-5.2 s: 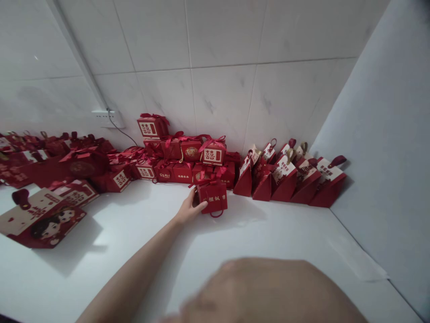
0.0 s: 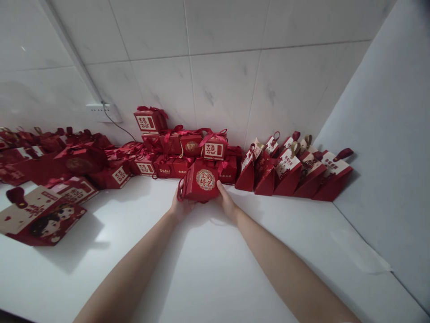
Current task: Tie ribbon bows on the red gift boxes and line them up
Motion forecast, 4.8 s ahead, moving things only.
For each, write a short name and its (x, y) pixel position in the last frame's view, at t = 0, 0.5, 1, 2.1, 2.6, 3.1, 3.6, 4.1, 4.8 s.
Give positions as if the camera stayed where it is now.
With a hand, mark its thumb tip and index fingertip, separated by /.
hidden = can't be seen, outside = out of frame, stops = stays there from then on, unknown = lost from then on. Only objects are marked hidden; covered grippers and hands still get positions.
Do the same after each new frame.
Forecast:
red square gift box with ribbon bow, cord handles and gold emblem: (201, 181) (208, 185) (199, 187) (191, 187) (193, 187) (198, 186) (212, 184) (211, 192) (204, 205)
left hand: (185, 183)/(200, 183) (188, 182)/(197, 181) (187, 182)/(196, 182) (188, 189)/(199, 192) (188, 187)/(201, 191) (186, 183)/(199, 189) (206, 204)/(198, 177) (209, 212)/(201, 177) (183, 181)/(194, 182)
right hand: (219, 180)/(204, 181) (219, 180)/(207, 180) (215, 183)/(208, 181) (206, 191)/(205, 191) (206, 192)/(207, 192) (208, 191)/(208, 189) (224, 175)/(217, 176) (223, 176)/(214, 179) (225, 176)/(219, 180)

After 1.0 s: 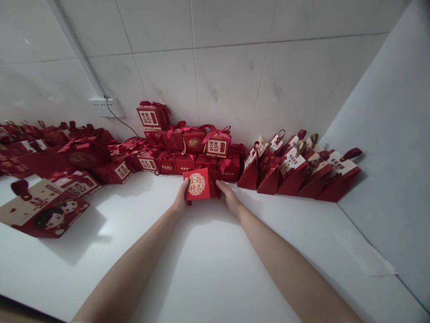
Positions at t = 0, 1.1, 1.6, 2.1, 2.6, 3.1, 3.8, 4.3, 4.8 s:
red square gift box with ribbon bow, cord handles and gold emblem: (201, 184) (193, 184) (195, 184) (200, 183) (215, 181) (213, 189) (205, 202) (204, 219) (201, 226)
left hand: (189, 178)/(198, 178) (189, 186)/(200, 189) (190, 184)/(203, 188) (187, 180)/(201, 186) (208, 201)/(200, 173) (210, 209)/(204, 174) (185, 177)/(196, 179) (183, 182)/(187, 183) (194, 216)/(198, 208)
right hand: (217, 181)/(210, 178) (208, 188)/(207, 188) (208, 189)/(209, 189) (211, 188)/(210, 186) (227, 173)/(219, 173) (225, 174)/(217, 176) (228, 173)/(222, 178) (237, 179)/(228, 187) (227, 239)/(224, 233)

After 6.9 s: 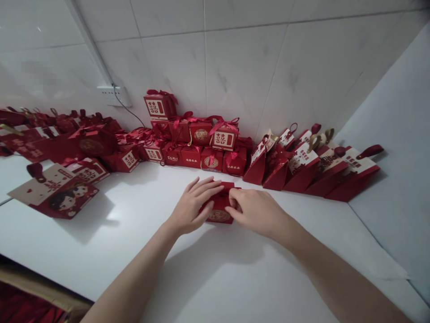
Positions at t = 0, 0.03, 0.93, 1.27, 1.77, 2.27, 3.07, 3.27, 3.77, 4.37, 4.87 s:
red square gift box with ribbon bow, cord handles and gold emblem: (219, 204) (219, 204) (222, 202) (221, 202) (226, 203) (227, 205) (229, 204) (228, 204) (226, 195) (224, 185) (220, 182)
left hand: (210, 201)/(223, 187) (211, 203)/(225, 188) (217, 209)/(220, 183) (205, 178)/(204, 185) (218, 177)/(215, 183) (217, 186)/(212, 193) (212, 189)/(213, 188) (211, 212)/(215, 188) (215, 203)/(212, 178) (217, 199)/(215, 180) (207, 188)/(208, 179)
right hand: (228, 207)/(237, 209) (230, 207)/(235, 209) (242, 229)/(237, 232) (248, 190)/(256, 204) (239, 194)/(244, 196) (239, 186)/(243, 189) (243, 184)/(243, 183) (248, 197)/(240, 187) unknown

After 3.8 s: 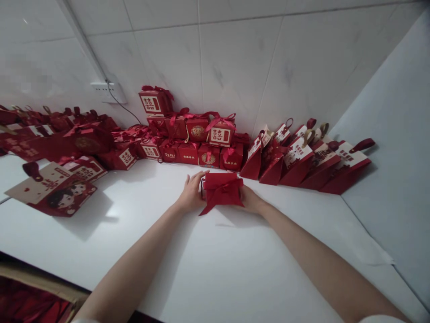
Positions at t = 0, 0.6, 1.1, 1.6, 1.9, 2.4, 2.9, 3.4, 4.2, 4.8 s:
red square gift box with ribbon bow, cord handles and gold emblem: (222, 190) (221, 181) (217, 178) (217, 178) (217, 178) (214, 175) (215, 179) (217, 180) (217, 181) (202, 168)
left hand: (212, 198)/(209, 174) (213, 194)/(212, 176) (204, 184)/(205, 175) (204, 182)/(208, 175) (204, 182)/(209, 177) (194, 174)/(218, 192) (198, 178)/(217, 198) (199, 178)/(220, 198) (200, 178)/(221, 199) (202, 183)/(210, 186)

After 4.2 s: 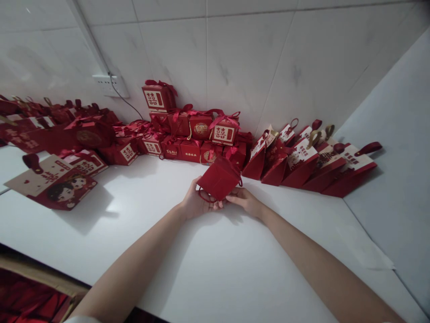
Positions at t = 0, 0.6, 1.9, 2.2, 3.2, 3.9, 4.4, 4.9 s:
red square gift box with ribbon bow, cord handles and gold emblem: (219, 179) (205, 166) (207, 201) (198, 199) (211, 174) (215, 197) (216, 153) (228, 150)
left hand: (202, 176)/(223, 198) (204, 181)/(212, 184) (192, 176)/(192, 182) (181, 168)/(180, 174) (153, 158)/(154, 163) (138, 157)/(153, 156) (178, 170)/(170, 143) (171, 170)/(169, 151)
right hand: (226, 198)/(222, 201) (231, 184)/(225, 182) (230, 193)/(224, 188) (225, 198)/(229, 197) (272, 157)/(275, 170) (300, 141)/(283, 164) (260, 167)/(261, 139) (271, 164)/(281, 137)

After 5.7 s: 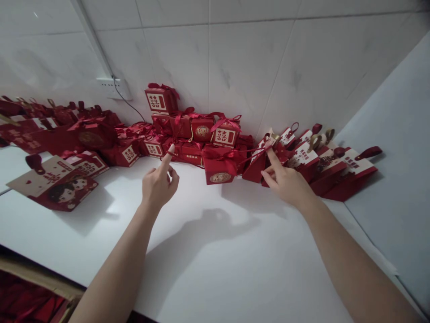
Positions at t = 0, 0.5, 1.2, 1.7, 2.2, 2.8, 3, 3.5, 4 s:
red square gift box with ribbon bow, cord handles and gold emblem: (220, 166) (224, 177) (223, 214) (219, 171) (225, 172) (219, 181) (219, 163) (208, 191) (202, 189)
left hand: (177, 176)/(178, 160) (179, 173)/(174, 150) (169, 172)/(157, 149) (172, 170)/(171, 149) (176, 172)/(175, 149) (174, 172)/(173, 151) (175, 172)/(174, 149) (164, 170)/(170, 161) (188, 167)/(190, 165)
right hand: (264, 173)/(264, 148) (264, 173)/(269, 147) (280, 168)/(289, 147) (273, 169)/(277, 144) (270, 172)/(274, 147) (271, 174)/(267, 152) (271, 172)/(269, 151) (267, 175)/(257, 159) (230, 188)/(229, 170)

